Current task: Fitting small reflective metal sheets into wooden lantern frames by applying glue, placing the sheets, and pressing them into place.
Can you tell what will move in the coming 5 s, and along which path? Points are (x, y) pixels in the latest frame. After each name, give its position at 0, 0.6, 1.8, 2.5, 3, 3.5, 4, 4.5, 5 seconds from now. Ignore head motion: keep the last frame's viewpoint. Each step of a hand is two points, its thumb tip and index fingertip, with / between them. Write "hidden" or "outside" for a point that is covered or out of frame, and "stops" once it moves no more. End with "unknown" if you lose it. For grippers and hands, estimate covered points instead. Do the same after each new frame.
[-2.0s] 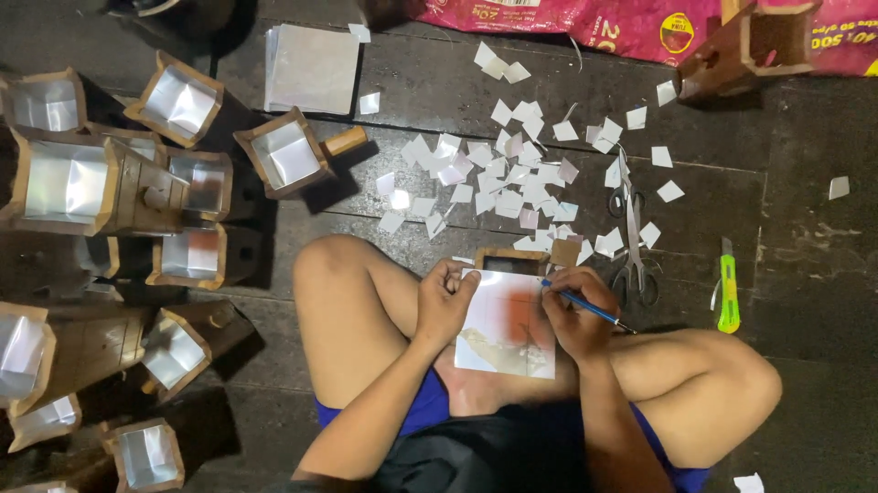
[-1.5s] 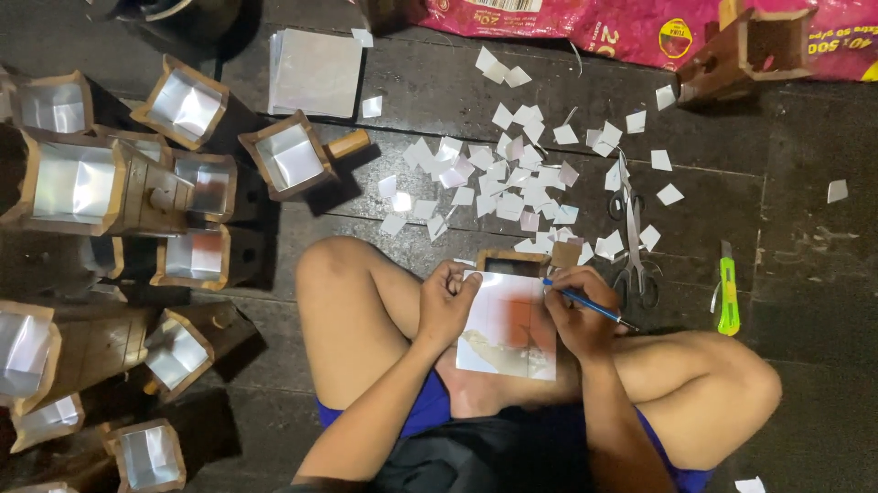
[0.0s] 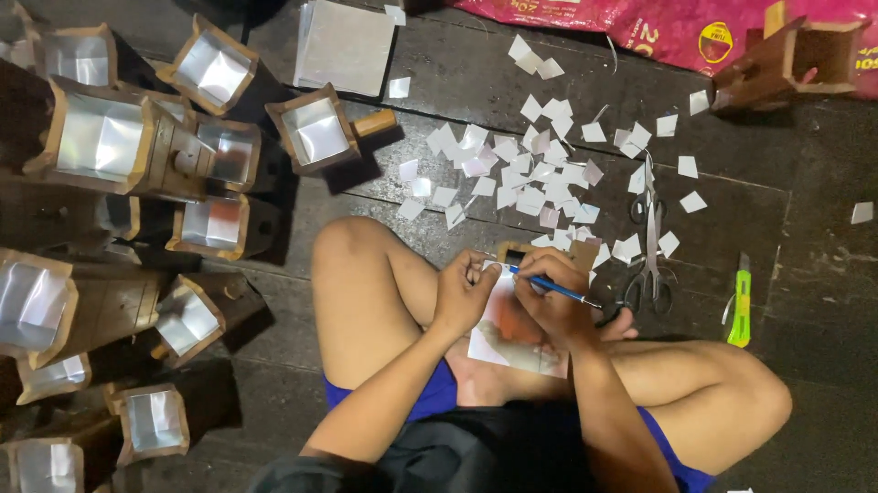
square reflective metal sheet: (523, 319) (521, 320) (525, 316) (564, 268) (545, 239) stops
blue pen: (556, 288) (551, 285) (642, 313) (632, 330) (616, 298) (617, 301) (617, 304) (611, 306) (633, 310)
right hand: (514, 271)/(519, 278) (514, 271)/(516, 278) (603, 275)/(598, 280) (572, 312)/(581, 332) (567, 279)/(575, 272) (561, 281)/(572, 280) (563, 281)/(569, 282) (562, 286)/(565, 288) (612, 277)/(600, 277)

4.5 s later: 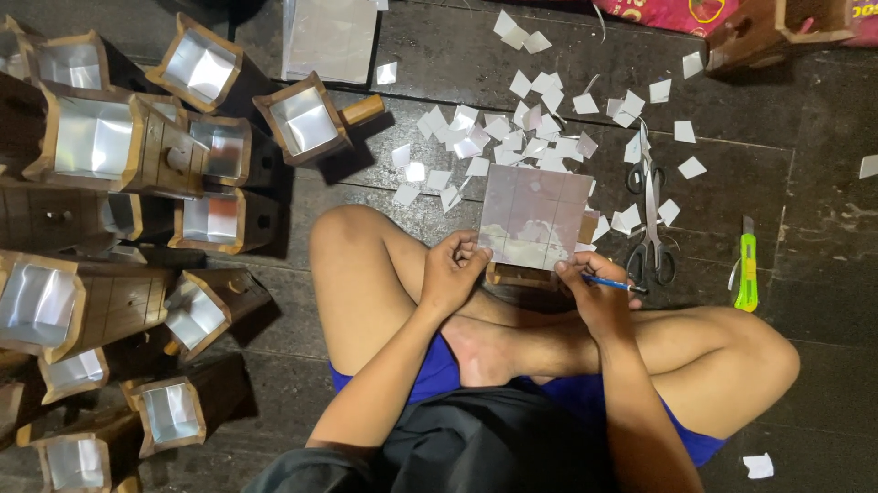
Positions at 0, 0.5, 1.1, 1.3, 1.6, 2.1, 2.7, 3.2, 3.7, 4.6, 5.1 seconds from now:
blue pen: (605, 282) (627, 285) (599, 317) (605, 311) stops
right hand: (555, 265)/(558, 267) (603, 253)/(592, 254) (558, 276)/(571, 281) (558, 277)/(570, 286) (557, 277)/(566, 284) stops

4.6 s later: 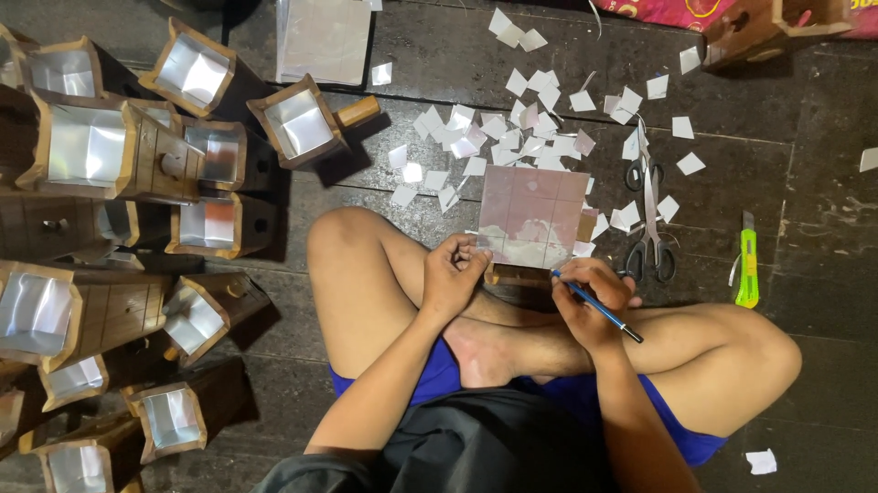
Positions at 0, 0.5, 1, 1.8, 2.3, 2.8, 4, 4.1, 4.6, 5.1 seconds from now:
blue pen: (597, 305) (598, 304) (597, 304) (597, 302) (600, 303) (596, 302) (597, 298) (601, 298) (549, 288) (533, 284)
right hand: (551, 274)/(557, 280) (553, 273)/(558, 279) (553, 273)/(558, 278) (553, 272)/(557, 278) (553, 271)/(559, 278) (552, 272)/(556, 278) (555, 272)/(556, 280) (558, 273)/(561, 278) (510, 262)/(514, 270) (499, 261)/(501, 270)

